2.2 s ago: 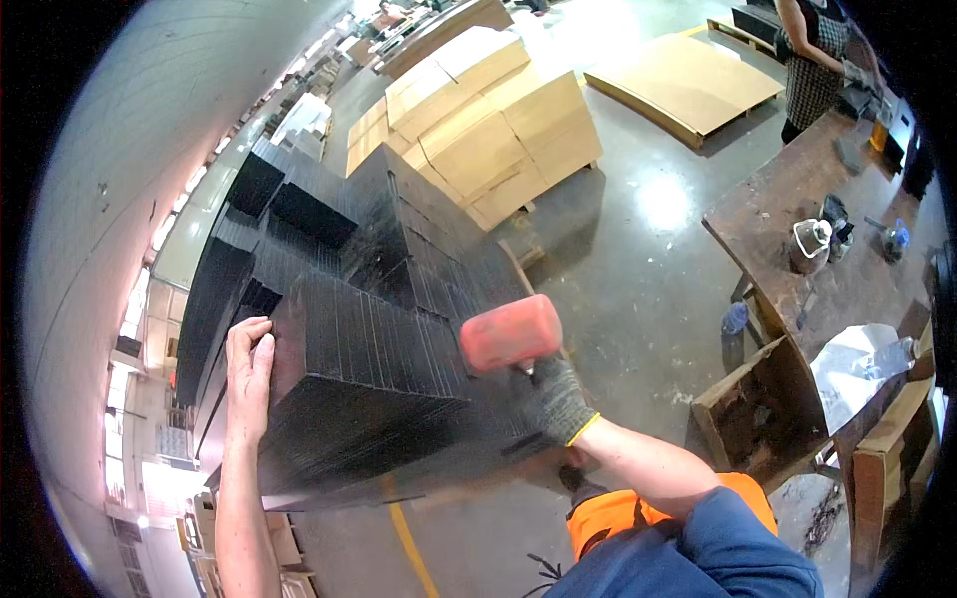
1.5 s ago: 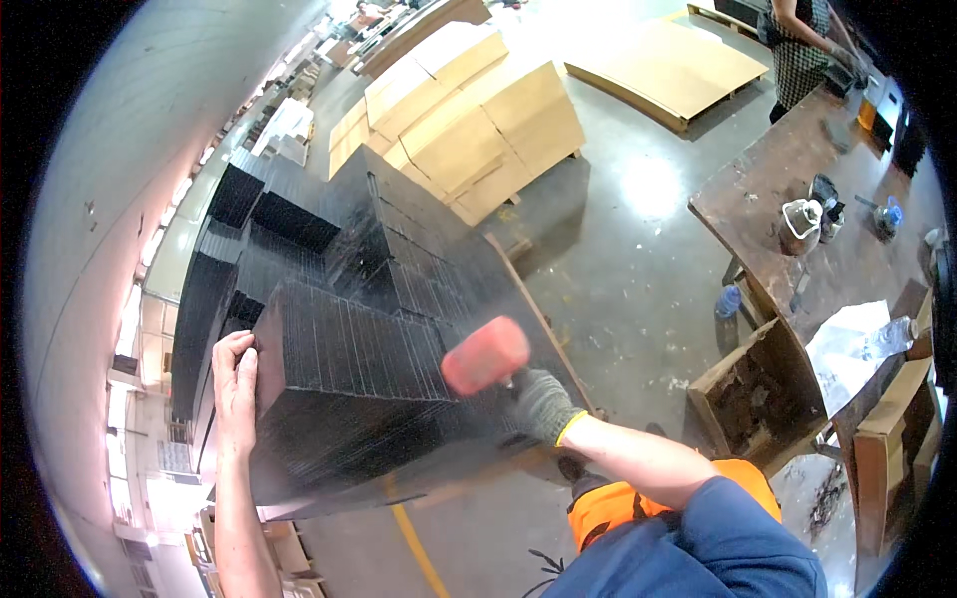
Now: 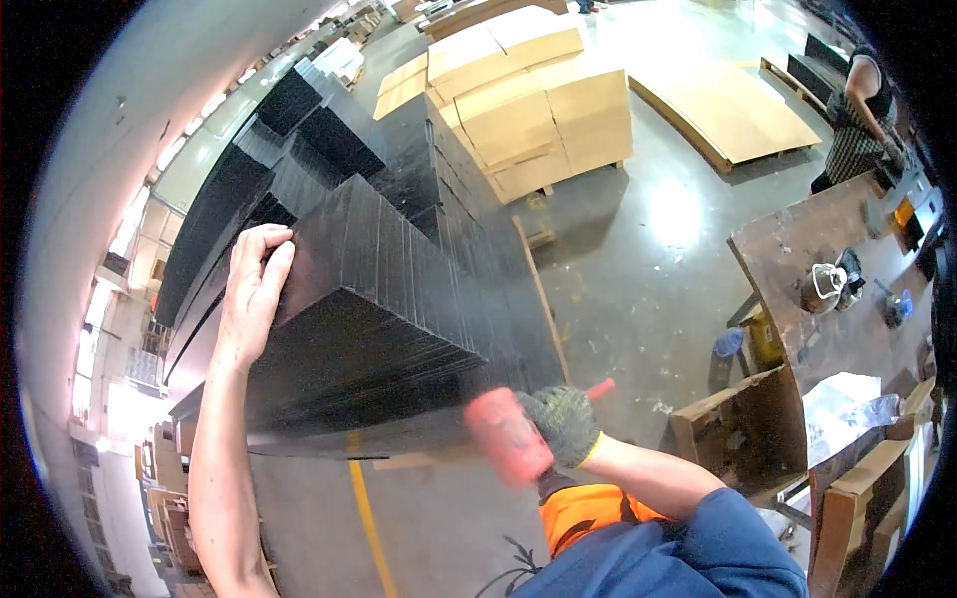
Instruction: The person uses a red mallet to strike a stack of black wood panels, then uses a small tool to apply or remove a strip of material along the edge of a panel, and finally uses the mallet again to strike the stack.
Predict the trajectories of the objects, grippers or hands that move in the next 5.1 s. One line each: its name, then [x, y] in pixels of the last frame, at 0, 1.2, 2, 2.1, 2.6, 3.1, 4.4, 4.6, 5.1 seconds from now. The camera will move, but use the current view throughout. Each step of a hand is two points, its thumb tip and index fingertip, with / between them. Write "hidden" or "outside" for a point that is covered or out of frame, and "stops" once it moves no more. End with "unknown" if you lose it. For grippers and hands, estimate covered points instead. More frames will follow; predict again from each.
red mallet: [508, 437] [491, 405] [545, 352] [541, 338] [513, 326] [510, 331] [499, 286] stops
right hand: [506, 453]/[507, 406] [495, 431]/[490, 411] [525, 392]/[514, 379] [522, 383]/[513, 369] [510, 361]/[500, 345] [499, 374]/[492, 352] [490, 323]/[488, 315] [489, 324]/[484, 310] [489, 321]/[482, 309]

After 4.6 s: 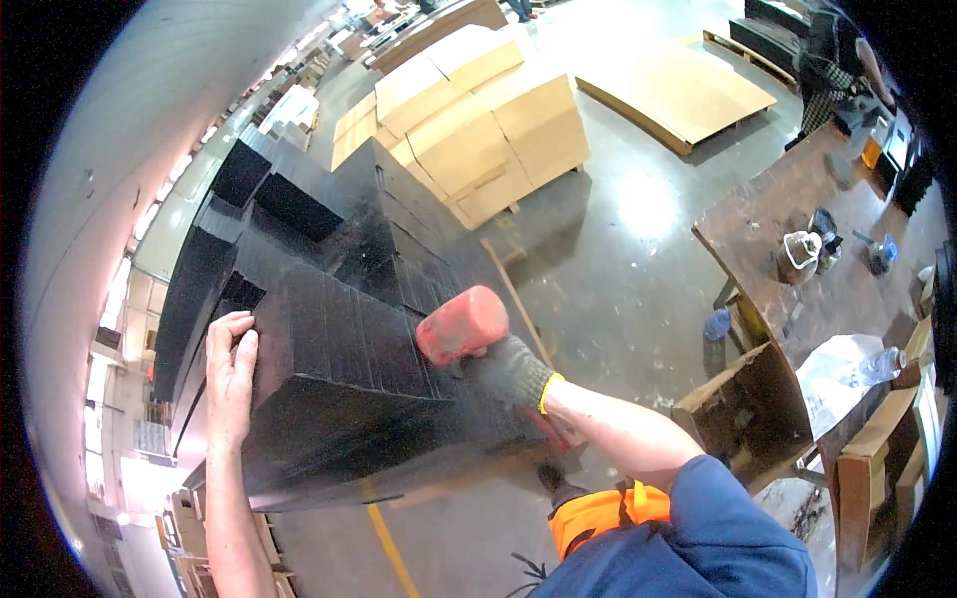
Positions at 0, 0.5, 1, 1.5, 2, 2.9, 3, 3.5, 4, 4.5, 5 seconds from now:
red mallet: [462, 326] [461, 329] [471, 347] [499, 405] [450, 452] [477, 448] [473, 446] [474, 440] [565, 427] [577, 349] [266, 252]
small flat metal scraper blade: hidden hidden hidden hidden hidden hidden hidden hidden hidden [272, 347] [247, 467]
right hand: [460, 364]/[453, 351] [458, 363]/[450, 352] [459, 390]/[450, 370] [479, 438]/[475, 410] [461, 461]/[462, 437] [484, 448]/[482, 431] [483, 452]/[481, 433] [492, 451]/[490, 426] [547, 449]/[528, 419] [541, 377]/[526, 334] [285, 257]/[273, 212]

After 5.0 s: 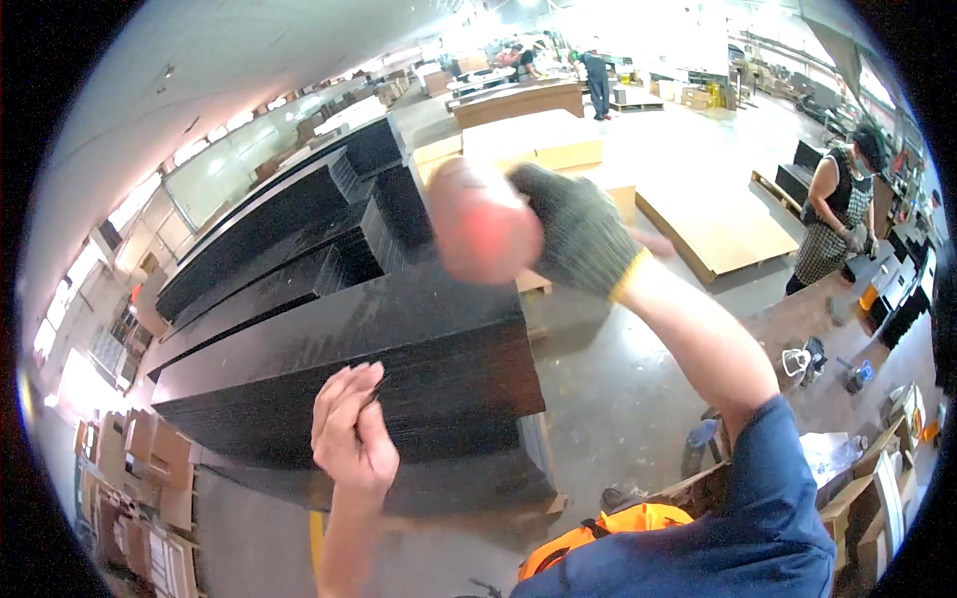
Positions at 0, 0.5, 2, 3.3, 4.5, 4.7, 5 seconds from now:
red mallet: [484, 221] [607, 254] [574, 365] [561, 398] [350, 303] [361, 294] [361, 294]
small flat metal scraper blade: [374, 395] [323, 333] [326, 371] [356, 385] [391, 440] [429, 411] [498, 401]
left hand: [371, 400]/[371, 380] [332, 355]/[334, 346] [337, 373]/[345, 367] [321, 374]/[326, 379] [399, 455]/[412, 449] [443, 421]/[446, 410] [517, 397]/[519, 395]
right hand: [504, 234]/[507, 196] [545, 363]/[537, 278] [553, 406]/[549, 383] [540, 432]/[533, 417] [380, 285]/[378, 268] [429, 266]/[412, 239] [581, 422]/[546, 379]

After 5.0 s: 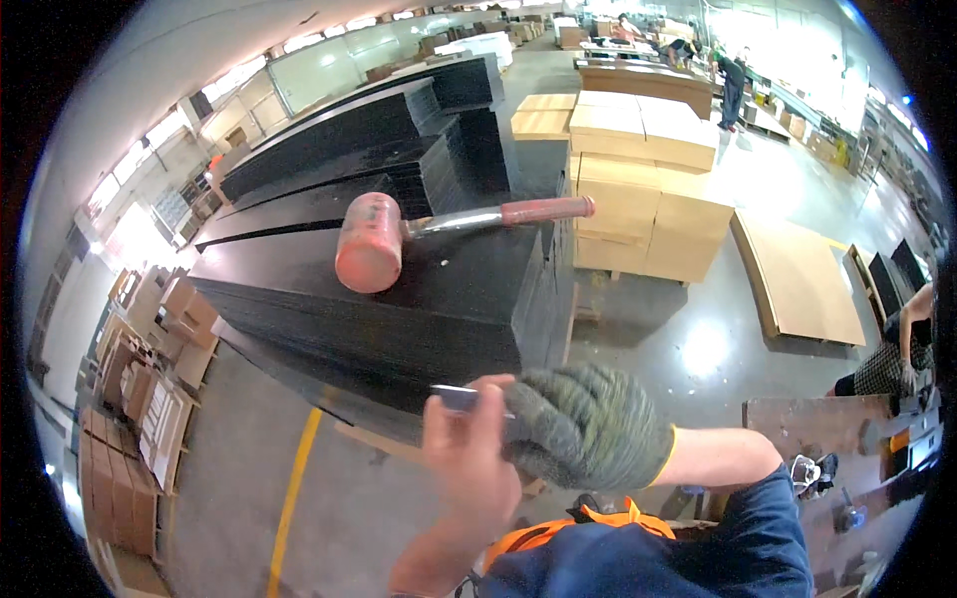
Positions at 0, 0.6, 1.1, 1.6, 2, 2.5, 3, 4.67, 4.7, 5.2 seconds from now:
red mallet: [372, 242] [372, 237] [368, 241] [375, 240] [379, 239] [384, 239] [318, 262] stops
small flat metal scraper blade: [461, 398] [535, 414] [546, 375] [560, 318] [597, 260] [508, 152] hidden hidden hidden [529, 320]
left hand: [486, 399]/[488, 399] [381, 265]/[369, 246] [410, 285]/[424, 274] [412, 290]/[422, 282] [414, 292]/[420, 281] [418, 290]/[423, 281] [418, 284]/[422, 278] [406, 291]/[416, 281] stops
right hand: [538, 452]/[517, 397] [569, 417]/[562, 410] [571, 365]/[566, 355] [582, 333]/[572, 319] [601, 280]/[595, 280] [516, 159]/[523, 168] [443, 231]/[481, 185] [555, 379]/[537, 367] [557, 364]/[536, 350] [568, 336]/[543, 319]

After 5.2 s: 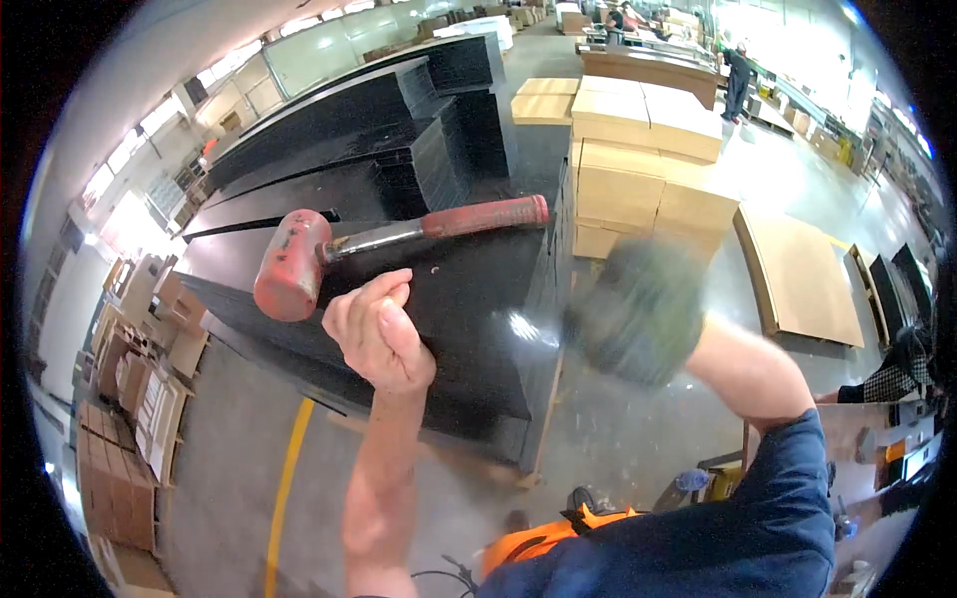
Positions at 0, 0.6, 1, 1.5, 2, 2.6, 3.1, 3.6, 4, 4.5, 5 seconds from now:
small flat metal scraper blade: [529, 329] [529, 373] [528, 396] [527, 422] [551, 382] [584, 321] [517, 411] hidden hidden hidden hidden
left hand: [390, 301]/[403, 287] [384, 310]/[399, 295] [391, 307]/[404, 300] [399, 299]/[410, 291] [400, 300]/[411, 293] [387, 307]/[398, 287] [401, 273]/[384, 284] [441, 243]/[395, 271] [445, 253]/[397, 284] [453, 266]/[404, 289] unknown
right hand: [572, 347]/[546, 329] [551, 379]/[521, 364] [552, 342]/[523, 329] [560, 418]/[548, 414] [580, 380]/[549, 372] [591, 364]/[584, 341] [506, 436]/[524, 415] [407, 423]/[428, 392] [406, 408]/[414, 390] [438, 397]/[455, 352] [397, 405]/[412, 356]

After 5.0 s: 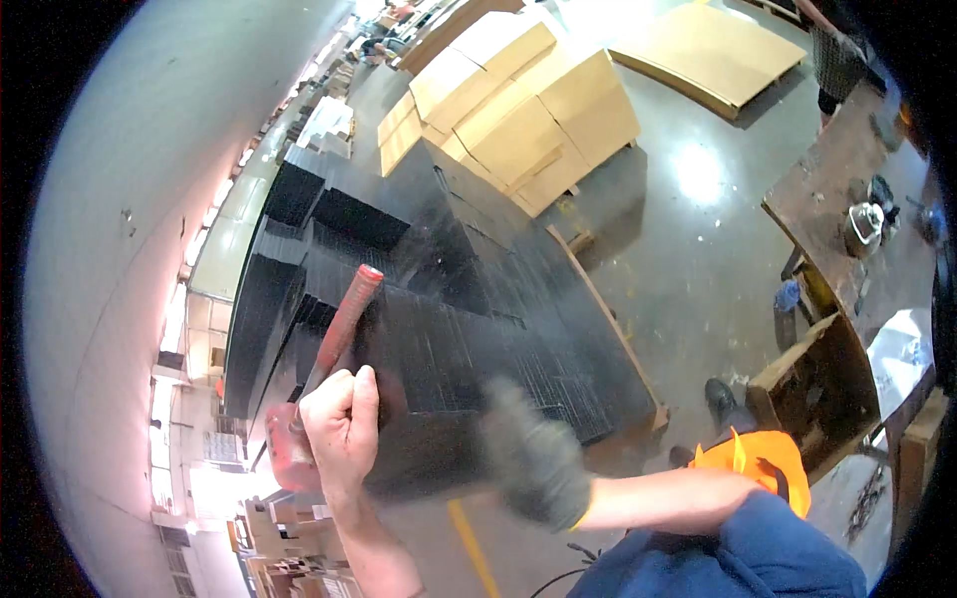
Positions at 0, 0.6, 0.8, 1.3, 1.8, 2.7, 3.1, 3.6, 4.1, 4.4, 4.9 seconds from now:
small flat metal scraper blade: hidden [582, 361] [561, 389] [557, 395] [557, 387] [556, 369] [557, 371] [559, 373] [560, 416] [564, 405] [543, 436]
right hand: [399, 498]/[381, 457] [590, 392]/[594, 371] [565, 416]/[568, 392] [555, 433]/[560, 400] [440, 465]/[440, 453] [500, 432]/[508, 416] [537, 435]/[533, 412] [578, 404]/[568, 381] [606, 402]/[587, 399] [608, 383]/[590, 384] [570, 376]/[521, 383]

